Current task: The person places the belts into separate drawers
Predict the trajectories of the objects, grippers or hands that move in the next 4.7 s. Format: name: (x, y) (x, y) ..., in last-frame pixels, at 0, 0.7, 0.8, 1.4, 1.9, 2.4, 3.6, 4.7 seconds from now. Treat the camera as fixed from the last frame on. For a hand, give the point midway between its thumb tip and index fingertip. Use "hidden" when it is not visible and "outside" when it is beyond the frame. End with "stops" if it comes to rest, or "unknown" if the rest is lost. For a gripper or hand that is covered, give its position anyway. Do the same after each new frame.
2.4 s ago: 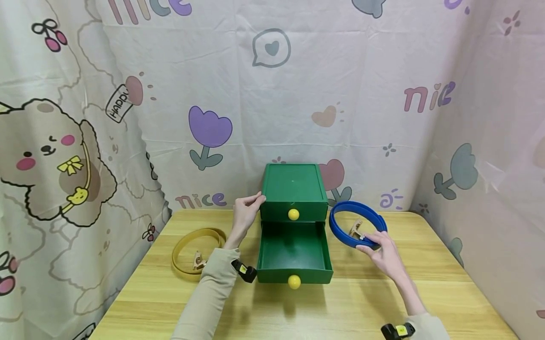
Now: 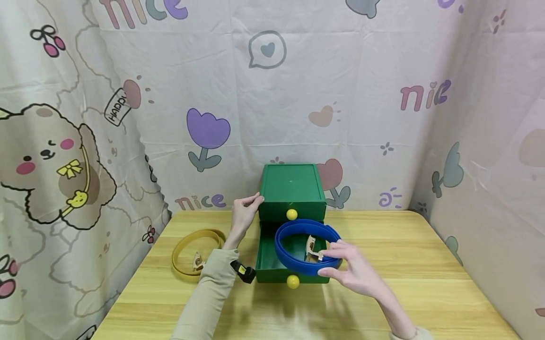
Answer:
blue belt: (308, 246) (294, 247) (294, 247) stops
right hand: (313, 268) (297, 264) (296, 263) (293, 260) (292, 259) (291, 257) (291, 263) (292, 264)

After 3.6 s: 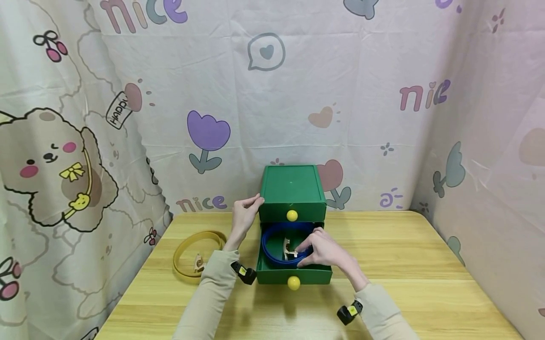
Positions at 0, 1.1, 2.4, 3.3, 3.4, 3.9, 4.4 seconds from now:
right hand: (291, 264) (292, 265) (296, 245) (300, 257) (299, 262) (291, 278) (288, 283)

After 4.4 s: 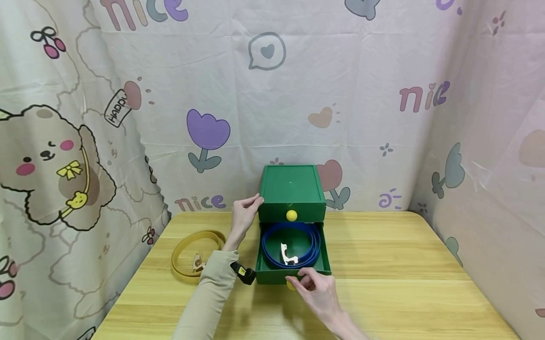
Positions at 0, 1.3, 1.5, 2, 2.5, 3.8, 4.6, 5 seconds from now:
green drawer with yellow knob: (293, 262) (293, 261) (293, 261) (293, 260) (293, 258) (292, 252) stops
right hand: (286, 283) (286, 292) (286, 291) (285, 290) (286, 287) (285, 276) (285, 270) (285, 267)

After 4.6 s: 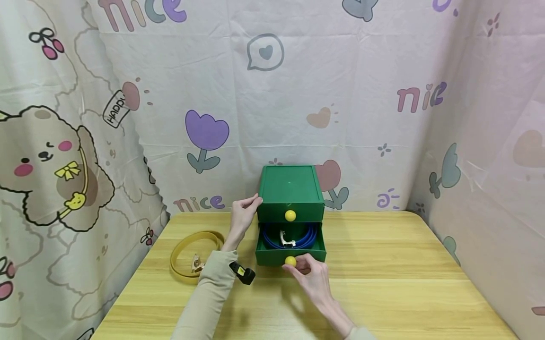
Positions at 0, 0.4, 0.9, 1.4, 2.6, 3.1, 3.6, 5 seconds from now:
green drawer with yellow knob: (290, 248) (290, 248) (291, 245) (291, 244) (291, 239) (291, 237) stops
right hand: (284, 269) (283, 267) (284, 264) (283, 260) (283, 251) (283, 248) (282, 245) (283, 239)

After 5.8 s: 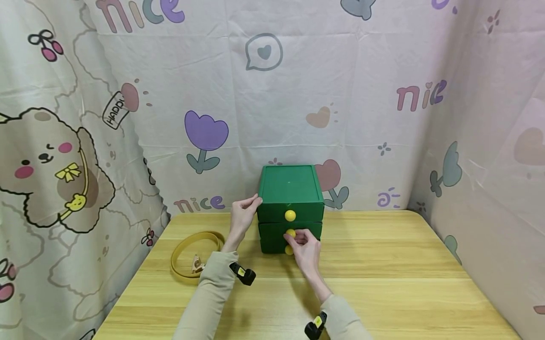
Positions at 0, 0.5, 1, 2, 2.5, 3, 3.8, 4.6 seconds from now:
left hand: (254, 199) (255, 198) (255, 199) (254, 199) (253, 196) (251, 197) (271, 240) (287, 252)
right hand: (283, 237) (283, 236) (283, 235) (283, 236) (302, 223) (318, 199) (317, 195) (315, 196)

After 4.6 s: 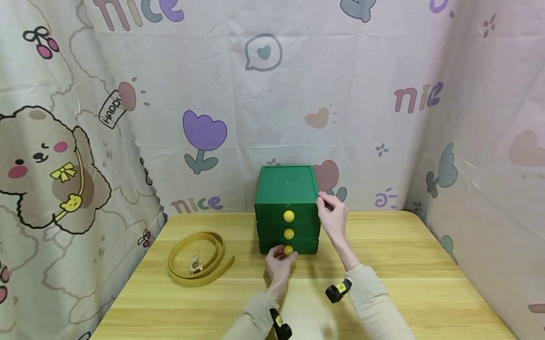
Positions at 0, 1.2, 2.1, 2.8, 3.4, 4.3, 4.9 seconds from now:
green drawer with yellow knob: (289, 246) (289, 249) (289, 251) (289, 253) (290, 255) (290, 259) (290, 261)
left hand: (286, 252) (286, 255) (287, 259) (287, 264) (288, 268) (288, 274) (288, 278)

